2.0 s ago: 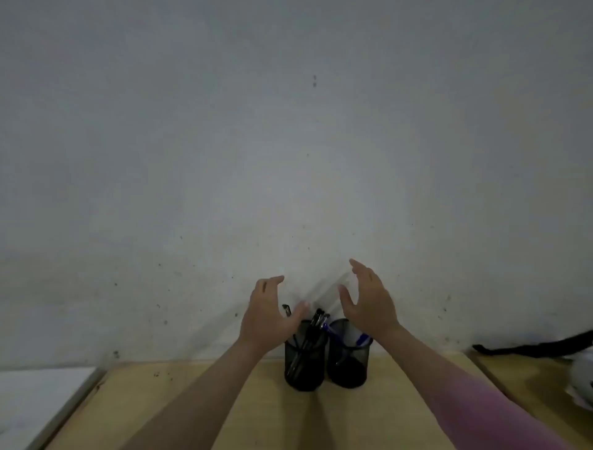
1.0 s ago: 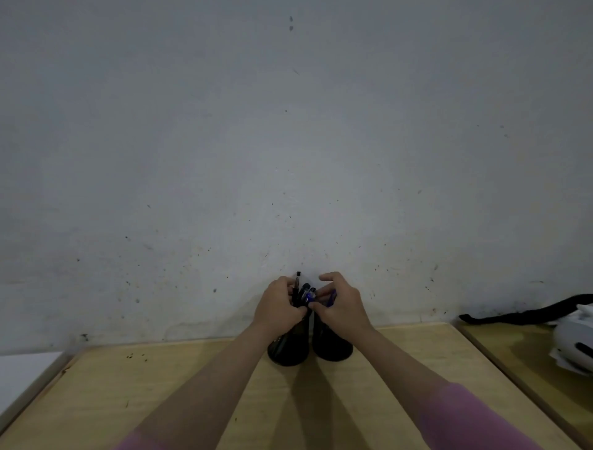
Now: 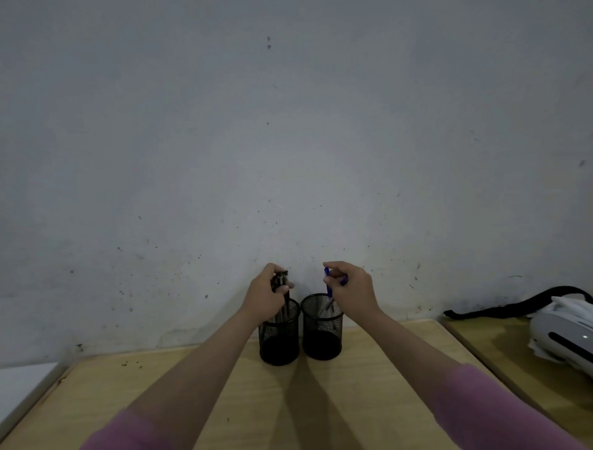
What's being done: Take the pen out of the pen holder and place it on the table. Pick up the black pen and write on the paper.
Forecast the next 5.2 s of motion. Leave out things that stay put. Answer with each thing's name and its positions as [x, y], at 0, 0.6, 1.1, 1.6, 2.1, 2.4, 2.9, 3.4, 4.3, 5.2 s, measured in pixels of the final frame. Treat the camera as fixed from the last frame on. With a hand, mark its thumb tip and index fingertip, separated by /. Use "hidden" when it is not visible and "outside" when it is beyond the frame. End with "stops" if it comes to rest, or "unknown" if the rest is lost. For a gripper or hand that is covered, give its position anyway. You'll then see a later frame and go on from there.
black gel pen: hidden [241, 318] [239, 386] [231, 409] [231, 409] [223, 409] [215, 412] [251, 373] [319, 368] [282, 419]
black gel pen: hidden [246, 292] [241, 370] [232, 383] stops
pair of blue pens: [331, 293] [319, 303] [298, 391] [292, 403] outside stops
black pen cap: hidden hidden hidden [201, 406] [201, 406] [201, 406] [176, 425] [197, 401] [187, 437] outside
left hand: [282, 286]/[286, 275] [229, 273]/[231, 255] [227, 354]/[221, 344] [221, 368]/[199, 354] outside/[173, 422] outside/[159, 432] outside/[166, 408] [211, 411]/[213, 401] [184, 444]/[188, 431] outside
right hand: [328, 276]/[325, 264] [342, 260]/[339, 244] [327, 355]/[329, 345] [320, 362]/[325, 353] [257, 396]/[255, 390] [239, 412]/[234, 399] [233, 408]/[226, 406] [236, 381]/[235, 381] [302, 371]/[297, 382] [262, 426]/[267, 442]

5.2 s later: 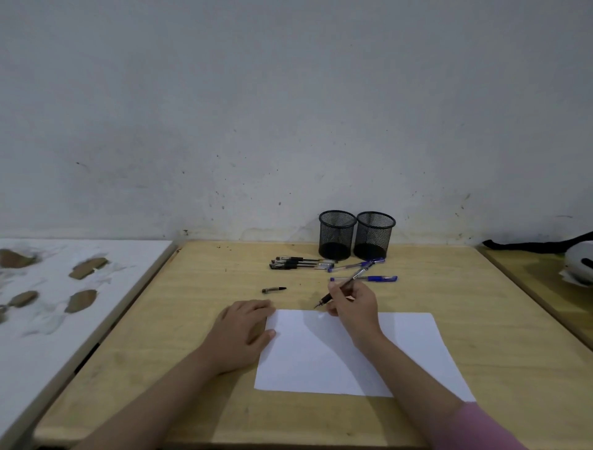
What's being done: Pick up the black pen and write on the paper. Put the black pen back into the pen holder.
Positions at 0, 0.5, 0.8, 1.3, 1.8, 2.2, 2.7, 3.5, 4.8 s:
black gel pen: [343, 285] [312, 289] [304, 295] [305, 293] [316, 291] [320, 278] [335, 268] [363, 264] outside
black pen cap: [273, 289] [273, 289] [273, 289] [273, 289] [273, 289] [276, 289] [282, 268] [321, 261] outside
left hand: [273, 330]/[276, 306] [275, 332]/[271, 302] [275, 331]/[270, 302] [275, 331]/[271, 303] [276, 331]/[272, 306] [271, 288]/[274, 276] [287, 271]/[292, 265] [330, 262]/[333, 261] outside
right hand: [331, 283]/[334, 293] [287, 288]/[298, 294] [279, 292]/[291, 298] [284, 298]/[292, 300] [289, 284]/[300, 292] [301, 271]/[301, 268] [319, 263]/[320, 264] [344, 269]/[350, 266] outside

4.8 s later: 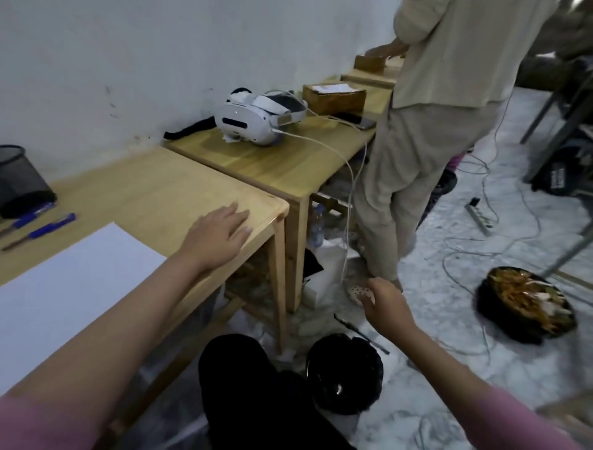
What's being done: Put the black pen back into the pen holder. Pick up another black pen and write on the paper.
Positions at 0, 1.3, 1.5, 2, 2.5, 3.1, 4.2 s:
left hand: [251, 225]/[250, 207] outside outside outside outside outside outside
right hand: [362, 299]/[363, 294] outside outside outside outside outside outside

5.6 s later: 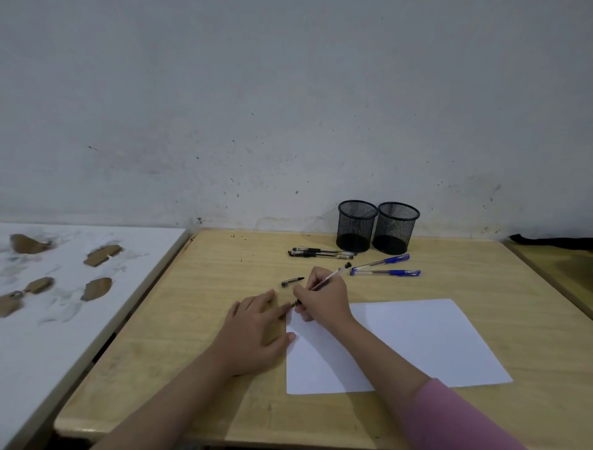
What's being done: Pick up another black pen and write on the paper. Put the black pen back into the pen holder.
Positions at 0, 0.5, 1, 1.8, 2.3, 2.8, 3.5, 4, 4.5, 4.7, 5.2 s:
black gel pen: [321, 285] [317, 288] [317, 288] [320, 288] [349, 279] [371, 271] [371, 263] [364, 231] [377, 201] [379, 178] [365, 217]
black pen cap: [292, 281] [292, 281] [292, 281] [292, 281] [292, 281] [297, 277] [330, 268] [337, 242] [380, 174] [396, 150] [375, 197]
left hand: [291, 334]/[290, 299] [291, 333]/[286, 305] [291, 333]/[286, 308] [291, 333]/[287, 309] [293, 315]/[288, 310] [293, 279]/[296, 277] [328, 269]/[340, 268] [336, 243]/[342, 241] [347, 207]/[336, 188] [353, 210]/[334, 193] [360, 211]/[342, 203]
right hand: [299, 288]/[311, 291] [299, 292]/[311, 294] [299, 292]/[310, 293] [303, 294]/[315, 294] [319, 264]/[332, 276] [360, 264]/[358, 264] [353, 265]/[352, 262] [353, 244]/[359, 258] [377, 189]/[382, 175] [385, 165]/[398, 139] [373, 198]/[377, 185]

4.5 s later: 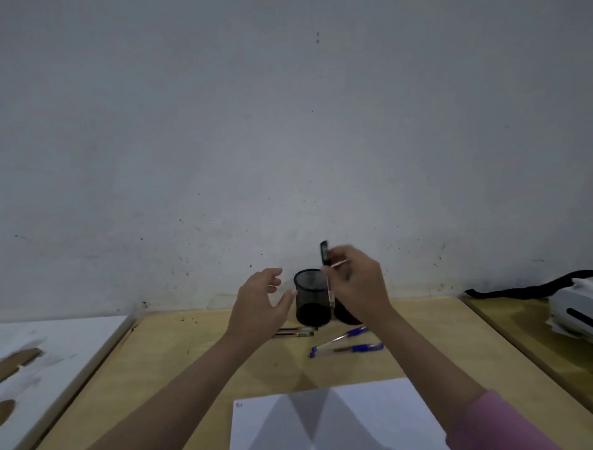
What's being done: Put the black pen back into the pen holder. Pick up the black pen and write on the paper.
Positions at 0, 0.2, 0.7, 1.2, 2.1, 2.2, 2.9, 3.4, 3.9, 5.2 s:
black gel pen: [328, 275] [329, 248] [323, 285] [317, 287] stops
black gel pen: [286, 334] [286, 334] [286, 334] [286, 334] [268, 345] [269, 346] [300, 312] [388, 292] [352, 324] [282, 371]
black pen cap: [324, 251] [338, 225] [328, 265] [324, 267] stops
black pen cap: [251, 336] [251, 336] [251, 336] [251, 336] [242, 350] [241, 351] [259, 337] [228, 348] [262, 368] [256, 369]
left hand: [295, 287]/[283, 266] [306, 285]/[286, 266] [315, 283]/[298, 274] [259, 330]/[242, 311] [237, 362]/[235, 335] [241, 357]/[242, 343] [266, 335]/[268, 338] [225, 347]/[226, 350] [253, 357]/[257, 356] [232, 437]/[240, 395]
right hand: [323, 266]/[326, 252] [330, 239]/[339, 215] [327, 267]/[330, 253] [295, 310]/[291, 307] [260, 340]/[259, 336] [259, 339]/[258, 335] [288, 309]/[284, 322] [371, 290]/[365, 301] [339, 323]/[336, 339] [253, 377]/[267, 384]

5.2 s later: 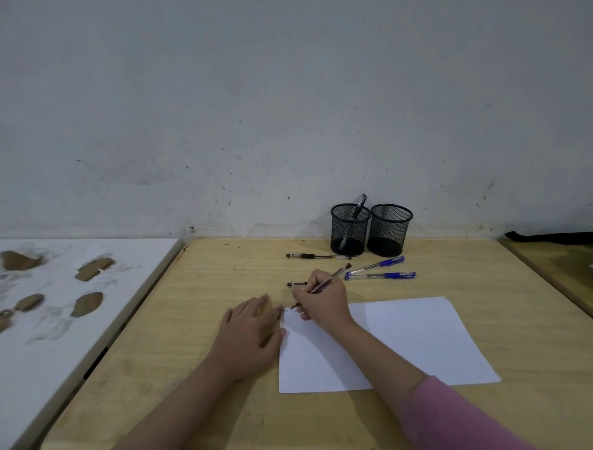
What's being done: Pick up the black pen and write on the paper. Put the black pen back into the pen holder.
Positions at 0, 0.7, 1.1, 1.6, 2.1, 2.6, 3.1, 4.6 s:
black gel pen: [321, 287] [321, 287] [321, 288] [323, 287] [347, 277] [370, 271] [370, 262] [363, 207]
black pen cap: [296, 284] [296, 284] [296, 284] [296, 284] [296, 284] [305, 278] [326, 264] [373, 189]
left hand: [280, 330]/[283, 303] [288, 334]/[282, 301] [288, 335]/[283, 301] [288, 333]/[283, 302] [292, 303]/[285, 300] [304, 282]/[311, 279] [325, 267]/[334, 266] [354, 214]/[340, 213]
right hand: [295, 289]/[308, 294] [299, 293]/[309, 295] [301, 294]/[311, 295] [304, 295]/[314, 295] [320, 268]/[325, 275] [350, 269]/[347, 264] [346, 264]/[344, 259] [369, 190]/[372, 186]

